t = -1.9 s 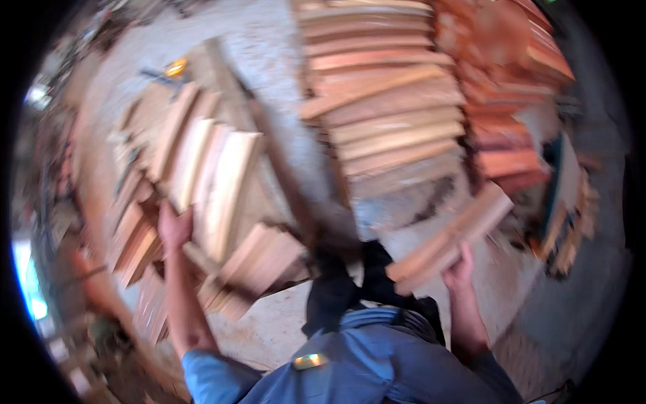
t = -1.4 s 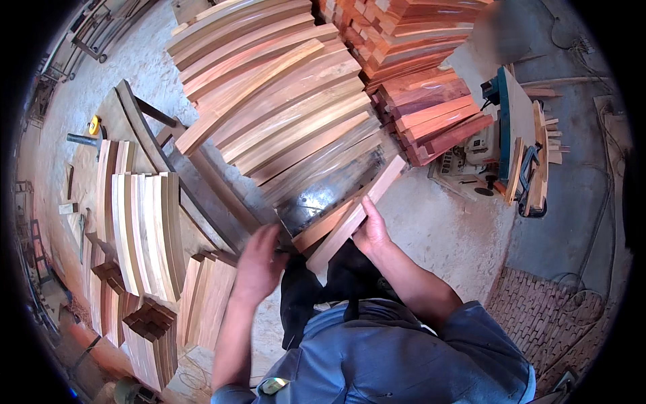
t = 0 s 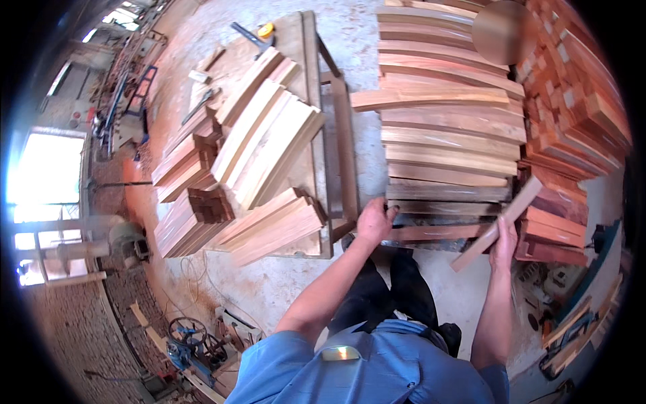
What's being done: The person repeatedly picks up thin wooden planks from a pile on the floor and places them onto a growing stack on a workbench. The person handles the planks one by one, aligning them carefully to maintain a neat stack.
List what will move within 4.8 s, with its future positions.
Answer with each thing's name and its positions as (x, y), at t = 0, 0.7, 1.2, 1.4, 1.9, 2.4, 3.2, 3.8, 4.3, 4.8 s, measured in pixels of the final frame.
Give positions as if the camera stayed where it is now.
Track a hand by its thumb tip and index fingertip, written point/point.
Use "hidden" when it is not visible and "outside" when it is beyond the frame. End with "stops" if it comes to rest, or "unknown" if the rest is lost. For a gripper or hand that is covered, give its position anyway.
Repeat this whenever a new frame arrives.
pinkish-brown wooden plank: (498, 224) (504, 241) (482, 227) (468, 212) (456, 229) (459, 242) (484, 253) (487, 254) (484, 253) (476, 262)
pale tan wooden plank: (444, 208) (424, 224) (385, 230) (367, 226) (256, 146) (255, 134) (253, 139) stops
grey-brown wooden plank: (447, 193) (447, 193) (447, 193) (447, 193) (447, 193) (447, 193) (459, 193) (447, 201) (275, 141) (267, 132)
left hand: (395, 210)/(385, 208) (348, 235)/(346, 217) (327, 251)/(320, 232) (321, 259)/(311, 238) (245, 192)/(233, 184) (240, 175)/(228, 171) (410, 206)/(417, 183) (407, 239)/(402, 223) (262, 185)/(248, 174) (250, 168)/(240, 159)
right hand: (502, 218)/(500, 211) (516, 238)/(509, 223) (501, 225)/(486, 211) (489, 209)/(468, 193) (472, 225)/(458, 216) (472, 240)/(461, 231) (491, 247)/(482, 243) (493, 251)/(486, 244) (495, 246)/(487, 242) (485, 258)/(476, 250)

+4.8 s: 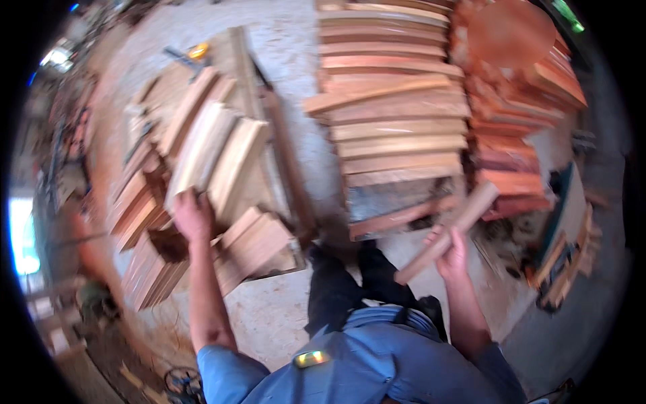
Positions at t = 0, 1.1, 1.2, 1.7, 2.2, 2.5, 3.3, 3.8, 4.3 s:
pinkish-brown wooden plank: (447, 233) (455, 233) (455, 231) (452, 232) (442, 224) (438, 222) (441, 218) (449, 225) (462, 237)
grey-brown wooden plank: (215, 154) (211, 168) stops
light brown wooden plank: (404, 177) (413, 198) (407, 199) (392, 207) (229, 158) (224, 166) (226, 172) stops
salmon-pink wooden plank: hidden (401, 175) (401, 175) (401, 175) (401, 175) (401, 175) (401, 175) (401, 175) (418, 176)
left hand: (204, 195)/(192, 187) (374, 209)/(369, 208) (370, 213)/(364, 217) (354, 235)/(357, 237) (226, 210)/(216, 199) (215, 214)/(199, 203) (202, 230)/(192, 231) (319, 213)/(315, 195) (363, 198)/(359, 181)
right hand: (454, 227)/(444, 223) (457, 227)/(450, 224) (456, 225)/(449, 223) (457, 226)/(449, 223) (450, 215)/(440, 213) (446, 213)/(437, 211) (448, 207)/(436, 205) (450, 221)/(444, 219) (463, 233)/(456, 230)

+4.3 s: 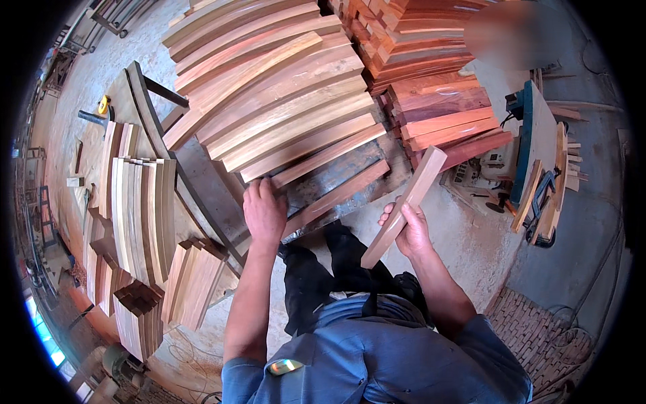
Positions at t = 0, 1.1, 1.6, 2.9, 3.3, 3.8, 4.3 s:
pinkish-brown wooden plank: (405, 207) (403, 211) (404, 194) (316, 234) (290, 240) (311, 215) (349, 196)
reddish wooden plank: (336, 198) (341, 194) (323, 208) (112, 282) (116, 277) (101, 292) (101, 292)
salmon-pink wooden plank: (329, 156) (333, 183) (309, 206) (101, 283) (105, 275) (95, 288) (95, 288)
left hand: (280, 196)/(269, 181) (290, 218)/(282, 204) (304, 250)/(297, 220) (112, 306)/(98, 293) (113, 303)/(98, 291) (136, 310)/(118, 293) (253, 186)/(249, 182)
right hand: (404, 203)/(397, 200) (401, 205)/(396, 202) (402, 192)/(397, 188) (312, 224)/(313, 220) (287, 233)/(288, 229) (318, 193)/(307, 199) (354, 182)/(349, 187)

